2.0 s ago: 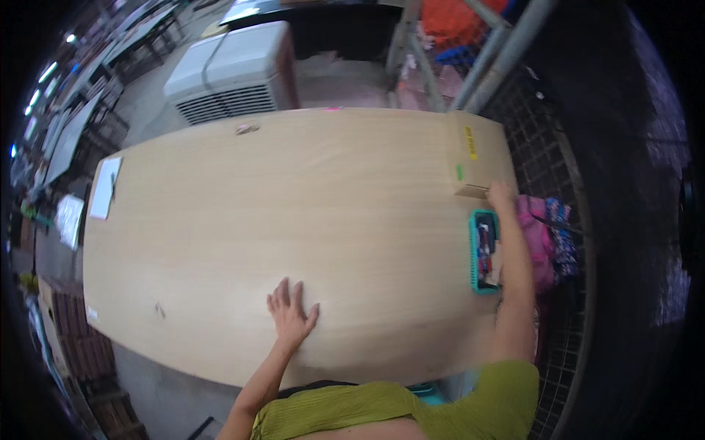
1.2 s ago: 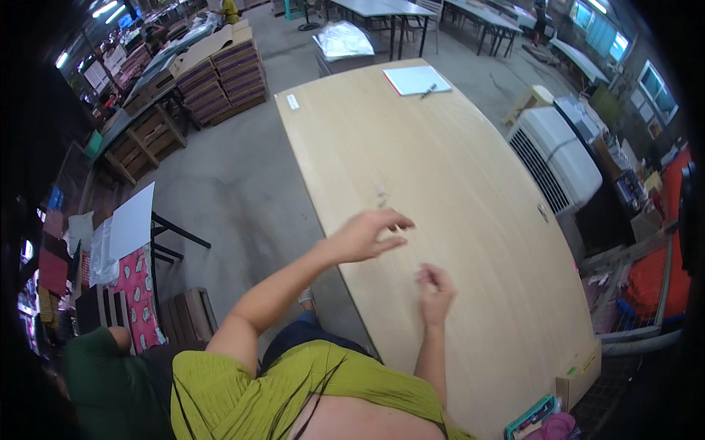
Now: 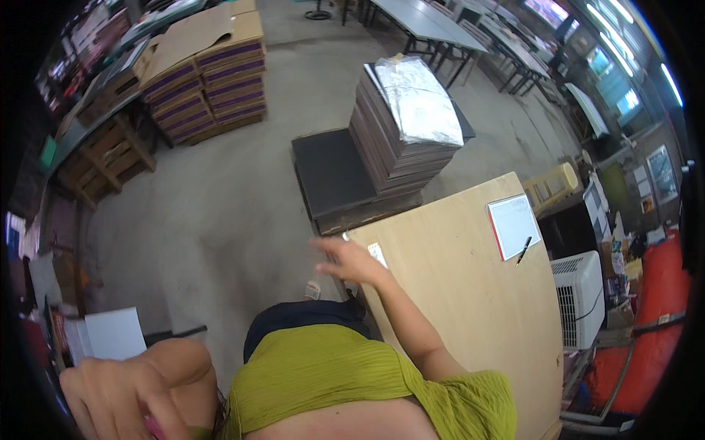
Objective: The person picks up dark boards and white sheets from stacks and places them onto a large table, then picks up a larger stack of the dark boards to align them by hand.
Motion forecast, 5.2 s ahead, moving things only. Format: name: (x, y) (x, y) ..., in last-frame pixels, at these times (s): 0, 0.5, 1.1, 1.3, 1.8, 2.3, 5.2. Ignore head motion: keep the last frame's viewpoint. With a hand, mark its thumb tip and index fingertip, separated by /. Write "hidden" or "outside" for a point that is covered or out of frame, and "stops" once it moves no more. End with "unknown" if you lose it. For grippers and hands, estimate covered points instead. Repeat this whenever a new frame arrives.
bundle of clear plastic bags: (419, 101) (419, 101) (419, 101) (411, 97) (419, 100) (430, 90) (434, 274)
right hand: (320, 269)/(314, 241) (410, 137)/(412, 145) (418, 130)/(420, 137) (410, 128)/(418, 133) (423, 130)/(435, 131) (431, 98)/(447, 100) outside

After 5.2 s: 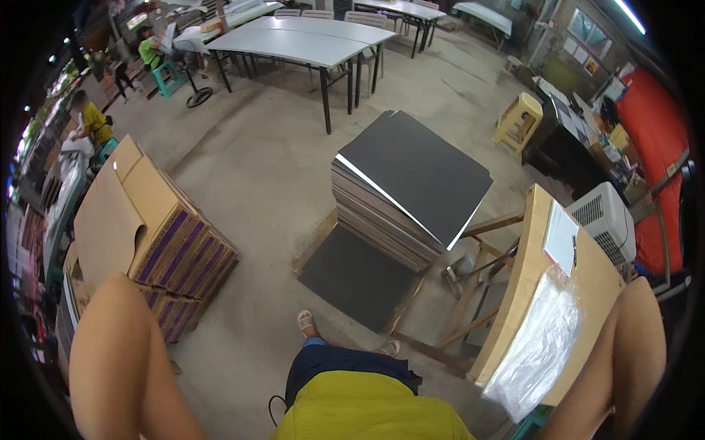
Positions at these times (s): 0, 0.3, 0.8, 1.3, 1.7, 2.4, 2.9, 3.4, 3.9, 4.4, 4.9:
stack of dark boards: (413, 176) (413, 176) (413, 163) (414, 166) (418, 168) (413, 165) (409, 177) (404, 196) (408, 260) outside outside

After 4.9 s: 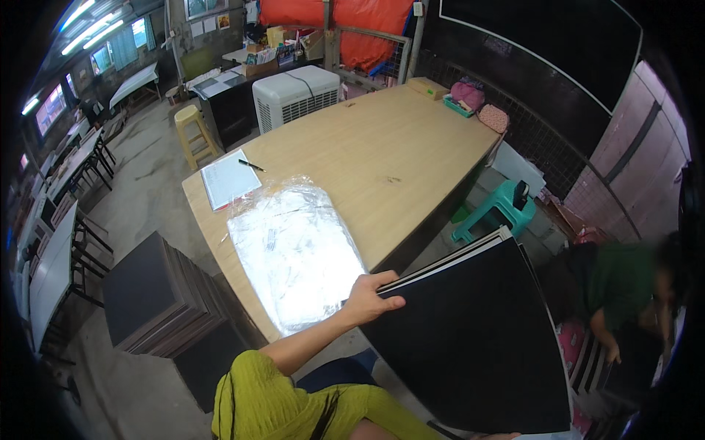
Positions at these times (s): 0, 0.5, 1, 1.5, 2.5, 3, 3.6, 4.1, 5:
stack of dark boards: (474, 335) (461, 199) (401, 158) (406, 142) (424, 118) stops
left hand: (406, 301)/(396, 291) (388, 210)/(376, 205) (403, 213)/(369, 222) (418, 191)/(378, 213) (440, 141)/(412, 114) (424, 117)/(409, 119) (421, 119)/(406, 117) stops
right hand: (524, 405)/(520, 387) (548, 219)/(539, 212) (440, 112)/(426, 112) (418, 99)/(397, 103) (412, 102)/(413, 91) (429, 142)/(421, 117) stops

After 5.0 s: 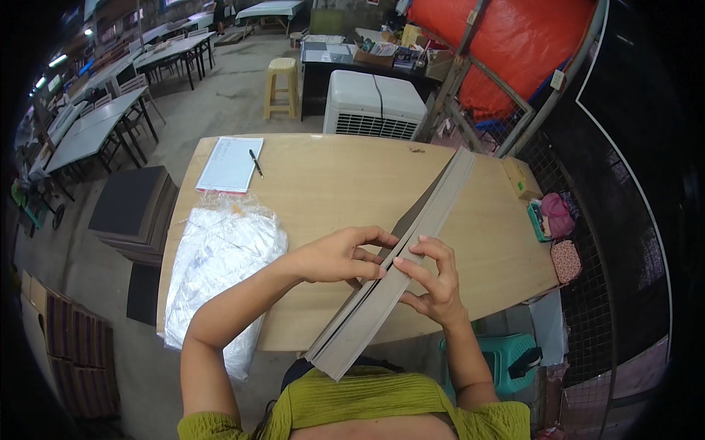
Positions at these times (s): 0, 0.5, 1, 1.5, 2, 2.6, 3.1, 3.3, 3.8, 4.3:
stack of dark boards: (397, 267) (395, 269) (392, 270) (391, 265) (391, 266) (391, 266) (392, 266) (390, 268) (383, 264) (383, 263)
left hand: (382, 274)/(395, 245) (374, 271)/(388, 243) (378, 272)/(390, 243) (377, 271)/(389, 241) (375, 269)/(388, 240) (369, 266)/(385, 224) (377, 271)/(388, 213) (371, 268)/(389, 239) (381, 282)/(379, 274) (380, 282)/(378, 273)

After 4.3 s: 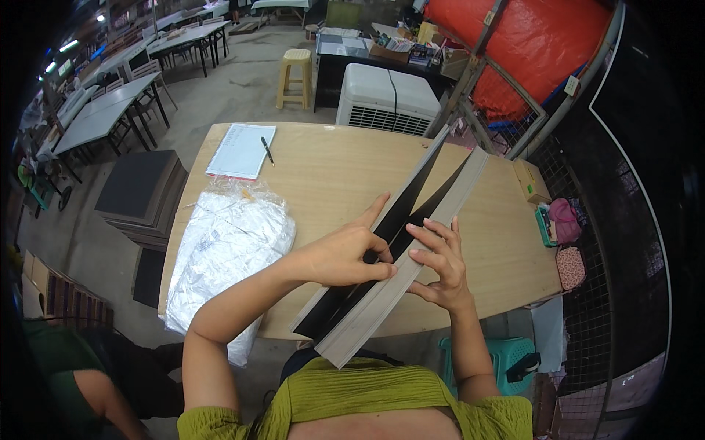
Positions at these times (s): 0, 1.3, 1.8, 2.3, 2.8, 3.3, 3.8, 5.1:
left hand: (389, 272)/(386, 263) (388, 275)/(377, 272) (383, 275)/(379, 272) (392, 276)/(385, 273) (390, 278)/(382, 273) (387, 277)/(382, 273) (381, 268)/(387, 270) (396, 284)/(383, 279)
right hand: (397, 294)/(412, 252) (393, 294)/(412, 253) (393, 294)/(413, 254) (394, 292)/(416, 259) (393, 292)/(415, 259) (393, 294)/(417, 260) (395, 292)/(421, 260) (396, 289)/(430, 262)

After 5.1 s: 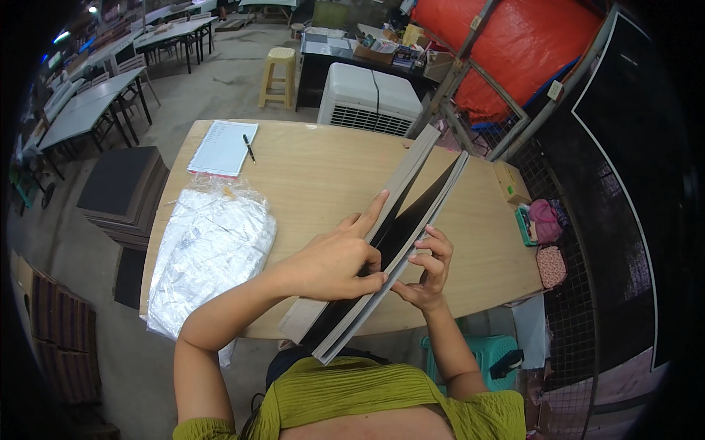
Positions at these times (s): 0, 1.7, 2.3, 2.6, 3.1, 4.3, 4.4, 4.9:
stack of dark boards: (374, 235) (380, 236) (388, 238) (374, 242) (356, 204) (360, 249) stops
white sheet: (401, 261) (460, 258) (488, 268) (488, 268) (488, 268) (478, 274) (478, 272) (506, 214)
left hand: (379, 280)/(365, 275) (356, 269)/(383, 256) (384, 261)/(372, 205) (420, 235)/(408, 187) (339, 201)/(321, 179) (326, 255)/(303, 228) (320, 250)/(297, 222) (252, 274)/(208, 256)
right hand: (378, 285)/(412, 258) (536, 248)/(536, 241) (424, 286)/(430, 284) (362, 287)/(324, 302) (425, 231)/(409, 242) (501, 327)/(493, 329) (503, 323)/(496, 322) (519, 218)/(513, 211)

